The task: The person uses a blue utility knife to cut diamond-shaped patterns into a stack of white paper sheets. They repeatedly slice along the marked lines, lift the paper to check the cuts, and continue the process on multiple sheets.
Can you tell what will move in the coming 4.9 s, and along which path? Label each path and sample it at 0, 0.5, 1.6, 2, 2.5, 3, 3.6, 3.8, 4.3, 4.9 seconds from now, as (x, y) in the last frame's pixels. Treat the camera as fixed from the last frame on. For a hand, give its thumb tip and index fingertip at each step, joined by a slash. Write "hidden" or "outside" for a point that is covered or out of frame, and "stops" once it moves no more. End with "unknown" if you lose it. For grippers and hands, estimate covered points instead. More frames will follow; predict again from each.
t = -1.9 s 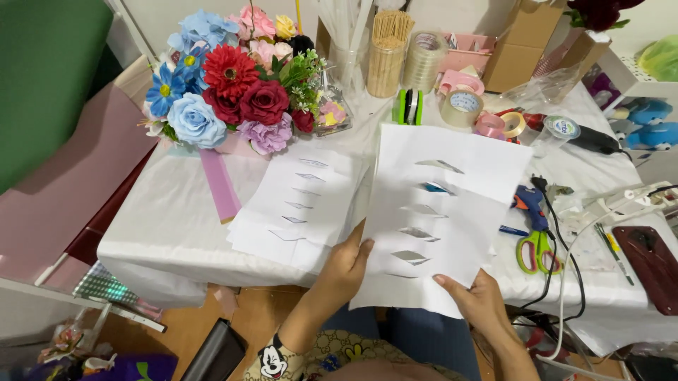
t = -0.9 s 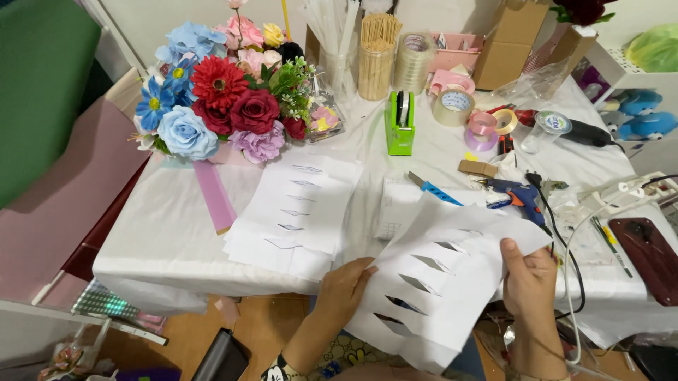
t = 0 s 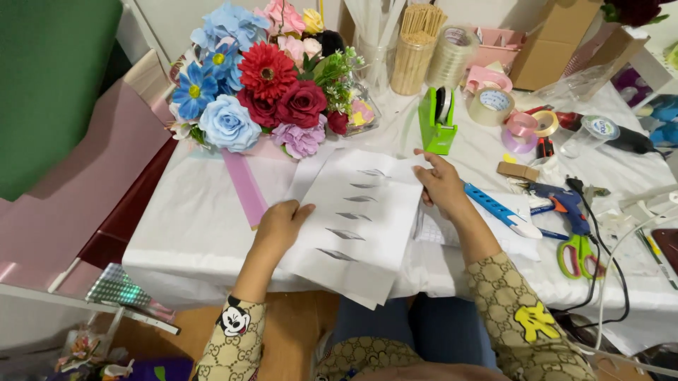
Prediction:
white sheet with diamond cutouts: (355, 220) (326, 202) (329, 196) (338, 200) stops
blue utility knife: (496, 208) (496, 208) (496, 208) (496, 208) (496, 208) (486, 196) (519, 173) (523, 176) (534, 244) (520, 259)
folded white paper packet: (493, 228) (493, 228) (493, 228) (493, 228) (493, 228) (493, 228) (487, 219) (483, 215) (473, 220) (470, 222)
left hand: (311, 208)/(298, 221) (339, 293)/(334, 230) (335, 248)/(342, 229) (366, 267)/(354, 231) (367, 261)/(354, 230) (352, 229)/(335, 198) (487, 285)/(491, 250) (489, 273)/(472, 239) (470, 282)/(454, 237) (453, 274)/(454, 263)
right hand: (416, 168)/(415, 154) (381, 165)/(382, 137) (374, 191)/(374, 183) (377, 154)/(374, 140) (371, 157)/(373, 144) (489, 203)/(490, 189) (513, 184)/(511, 177) (521, 191)/(517, 177) (537, 257)/(526, 241) (524, 272)/(513, 257)

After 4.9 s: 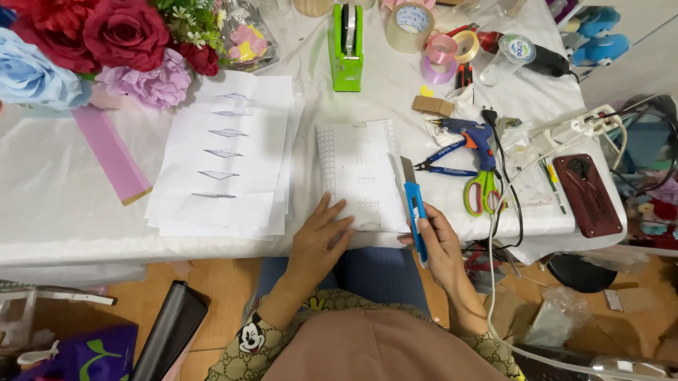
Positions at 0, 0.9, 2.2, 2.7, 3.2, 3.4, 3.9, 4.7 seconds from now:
blue utility knife: (416, 210) (395, 243) (396, 245) (394, 241) (397, 239) (399, 239) (402, 240) (395, 234)
right hand: (425, 219)/(418, 204) (414, 261)/(400, 246) (410, 265)/(399, 253) (404, 262)/(394, 249) (413, 256)/(401, 245) (417, 255)/(405, 246) (419, 256)/(408, 247) (409, 252)/(400, 241)

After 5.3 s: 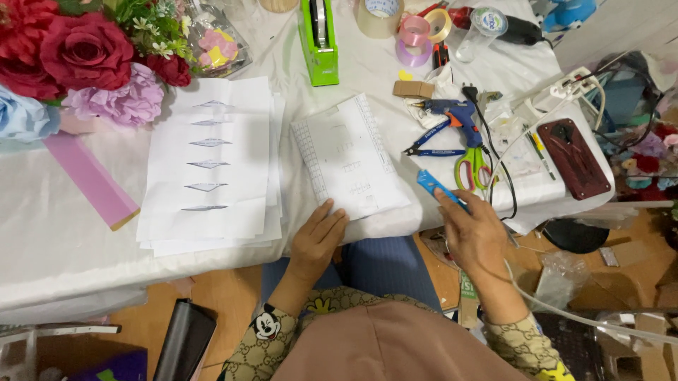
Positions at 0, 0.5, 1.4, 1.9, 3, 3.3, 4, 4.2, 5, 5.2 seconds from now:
blue utility knife: (436, 188) (419, 185) (406, 169) (394, 176) (397, 163) (391, 159) (383, 151) (384, 147) (429, 178) (443, 185)
folded white paper packet: (350, 158) (353, 163) (364, 193) (365, 192) (365, 192) (365, 192) (365, 192) (365, 192) (368, 193) (373, 189)
white sheet with printed grid: hidden hidden hidden hidden hidden hidden hidden hidden (317, 196) (327, 215)
left hand: (345, 221)/(349, 215) (337, 217)/(338, 212) (357, 189)/(338, 159) (345, 182)/(340, 165) (347, 186)/(345, 173) (348, 186)/(347, 174) (351, 187)/(347, 172) (353, 189)/(348, 174) (298, 196)/(297, 170) (323, 224)/(296, 186)
right hand: (444, 210)/(437, 194) (423, 201)/(424, 176) (414, 184)/(407, 167) (409, 189)/(398, 175) (412, 175)/(403, 163) (405, 171)/(395, 161) (394, 164)/(385, 151) (397, 159)/(389, 146) (417, 198)/(424, 176) (424, 204)/(435, 184)

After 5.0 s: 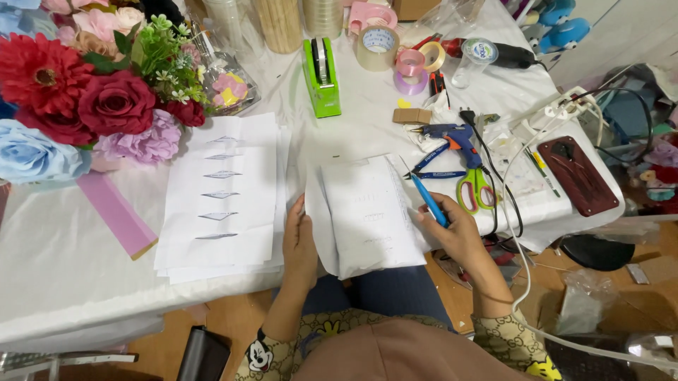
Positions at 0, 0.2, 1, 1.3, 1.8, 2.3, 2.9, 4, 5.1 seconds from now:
blue utility knife: (428, 199) (441, 205) (447, 176) (426, 212) (435, 214) (417, 219) (406, 243) (394, 240) (395, 234)
folded white paper packet: (369, 215) (373, 211) (377, 202) (377, 203) (378, 202) (396, 202) stops
white sheet with printed grid: (318, 220) (328, 238) (379, 255) (378, 253) (402, 256) (448, 205) (457, 201) stops
left hand: (301, 220)/(301, 196) (326, 247)/(299, 212) (426, 333)/(448, 306) (343, 225)/(344, 216) (369, 269)/(361, 232) (371, 250)/(357, 219) (356, 233)/(357, 225) (354, 240)/(359, 233) (353, 238)/(358, 229)
right hand: (417, 218)/(422, 196) (424, 224)/(434, 205) (437, 191)/(444, 192) (412, 233)/(425, 222) (432, 240)/(443, 225) (419, 234)/(417, 209) (426, 258)/(412, 242) (408, 256)/(400, 241) (408, 249)/(401, 235)

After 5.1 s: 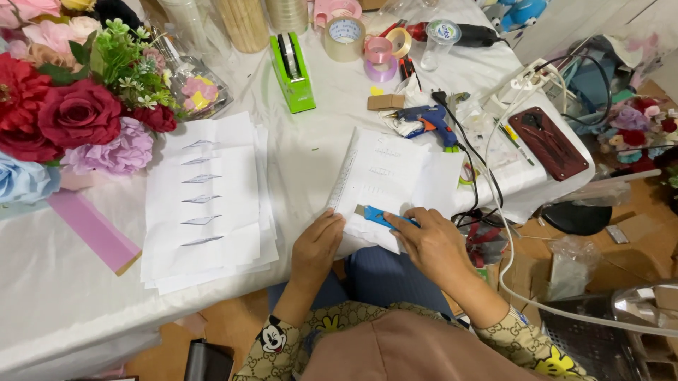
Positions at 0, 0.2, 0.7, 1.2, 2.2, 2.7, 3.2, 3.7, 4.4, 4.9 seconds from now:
blue utility knife: (381, 217) (382, 214) (410, 193) (401, 188) (391, 191) (383, 186) (380, 180) (388, 180) (431, 162) (422, 177)
white sheet with printed grid: (439, 183) (439, 183) (439, 183) (439, 183) (439, 183) (439, 183) (439, 183) (439, 183) (435, 216) (334, 179)
left hand: (341, 226)/(344, 216) (341, 225)/(344, 216) (345, 206)/(348, 191) (342, 211)/(350, 190) (348, 219)/(357, 201) (346, 217)/(359, 202) (346, 217)/(359, 202) (347, 223)/(359, 207) (324, 218)/(314, 196) (316, 208)/(327, 198)
right hand: (395, 230)/(387, 217) (399, 228)/(391, 215) (424, 211)/(425, 200) (423, 205)/(413, 193) (409, 209)/(401, 196) (398, 203)/(397, 194) (397, 195)/(391, 183) (403, 195)/(395, 182) (431, 179)/(430, 152) (407, 204)/(413, 192)

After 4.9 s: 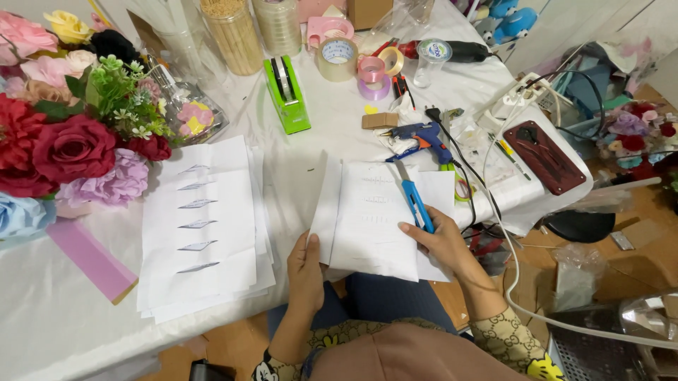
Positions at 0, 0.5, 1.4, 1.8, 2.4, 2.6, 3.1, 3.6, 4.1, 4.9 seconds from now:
blue utility knife: (415, 202) (456, 183) (422, 151) (323, 176) (314, 183) (311, 186) (303, 192) stops
folded white paper packet: (374, 220) (398, 197) (367, 195) (324, 237) stops
white sheet with printed grid: (326, 210) (317, 205) (220, 220) (174, 232) (286, 222) (290, 209) (352, 242) (384, 258) (314, 238) (197, 233)
left hand: (312, 234)/(322, 222) (278, 238)/(290, 224) (170, 313)/(163, 296) (185, 325)/(183, 299) (246, 309)/(264, 281) (224, 282)/(231, 264) (257, 336)/(300, 226) (335, 314)/(343, 253) (268, 299)/(235, 244) (168, 259)/(150, 244)
right hand: (402, 227)/(409, 213) (438, 205)/(437, 193) (426, 166)/(433, 145) (343, 196)/(332, 170) (364, 177)/(342, 169) (377, 196)/(364, 191) (439, 249)/(415, 251) (451, 208)/(400, 200) (380, 159)/(392, 130) (230, 157)/(226, 121)

